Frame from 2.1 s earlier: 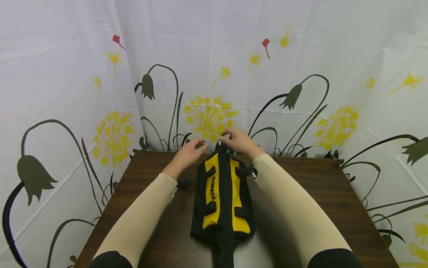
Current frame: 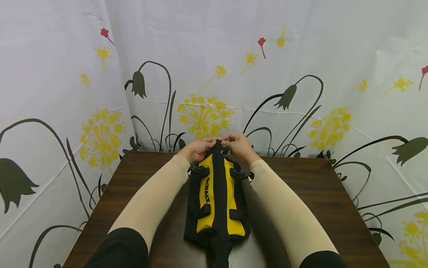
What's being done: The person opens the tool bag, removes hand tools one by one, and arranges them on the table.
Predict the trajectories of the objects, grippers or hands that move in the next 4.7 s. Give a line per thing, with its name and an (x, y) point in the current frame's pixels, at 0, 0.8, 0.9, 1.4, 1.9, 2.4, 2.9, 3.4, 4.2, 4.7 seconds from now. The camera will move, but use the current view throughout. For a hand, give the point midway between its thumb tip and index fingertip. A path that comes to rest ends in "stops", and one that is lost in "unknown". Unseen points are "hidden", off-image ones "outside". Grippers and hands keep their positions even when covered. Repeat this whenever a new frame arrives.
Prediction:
left hand: (210, 141) (210, 141) (210, 141) (210, 141) (211, 141) (210, 141) (210, 140) (210, 141) (213, 170) (210, 176)
right hand: (212, 142) (213, 150) (213, 151) (213, 162) (216, 179) (217, 205) (218, 232) (217, 235) (223, 185) (210, 160)

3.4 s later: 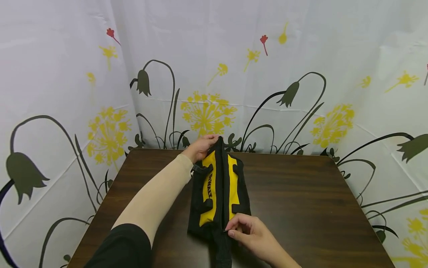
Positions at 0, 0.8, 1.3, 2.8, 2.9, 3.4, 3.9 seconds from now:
white tape roll with yellow core: hidden hidden hidden (221, 178) (221, 178) (221, 178) (219, 169)
left hand: (212, 138) (216, 166) (213, 172) (193, 170) (193, 170) (193, 170) (197, 169)
right hand: (219, 229) (225, 180) (212, 156) (212, 186) (212, 187) (214, 185) (213, 175)

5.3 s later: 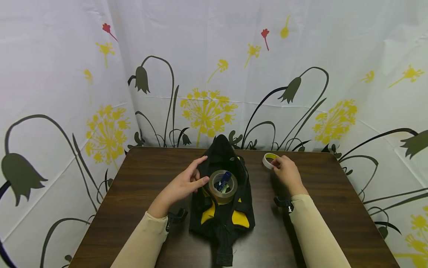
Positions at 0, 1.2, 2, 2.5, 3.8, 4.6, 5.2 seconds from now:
blue and white glue stick: (224, 180) (224, 180) (224, 180) (224, 180) (222, 174) (234, 163) (261, 159)
right hand: (264, 165) (258, 155) (210, 153) (215, 165) (215, 171) (230, 160) (261, 154)

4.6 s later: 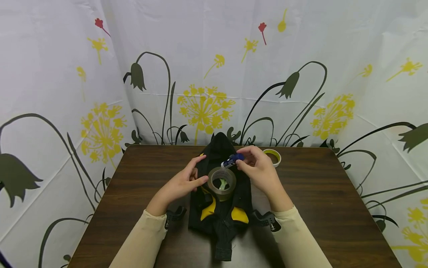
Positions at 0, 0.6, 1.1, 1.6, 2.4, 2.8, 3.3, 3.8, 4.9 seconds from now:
blue and white glue stick: (232, 160) (259, 155) (291, 156) (290, 160) stops
right hand: (229, 157) (259, 151) (285, 157) (283, 165) (282, 165) (282, 164) (285, 164) (286, 162) (210, 138)

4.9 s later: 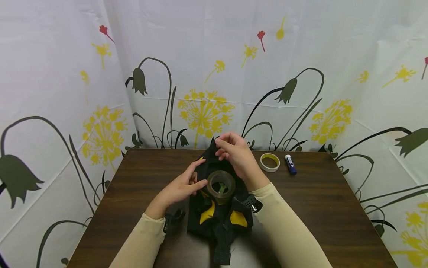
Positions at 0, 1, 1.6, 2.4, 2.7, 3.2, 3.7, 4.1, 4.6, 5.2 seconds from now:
clear packing tape roll: (221, 186) (220, 186) (220, 186) (218, 183) (219, 172) (238, 154) (266, 152) (300, 154) (314, 162) (311, 164)
right hand: (209, 141) (207, 168) (213, 174) (212, 169) (216, 159) (238, 141) (269, 140) (304, 147) (318, 159) (312, 162)

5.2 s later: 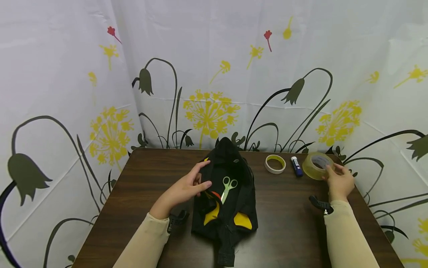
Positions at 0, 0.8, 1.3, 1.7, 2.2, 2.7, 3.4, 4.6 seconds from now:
orange tape roll: (216, 197) (216, 197) (216, 197) (216, 197) (216, 197) (216, 197) (212, 197) (257, 165)
right hand: (319, 164) (314, 152) (254, 150) (209, 154) (206, 177) (206, 188) (206, 196) (256, 162)

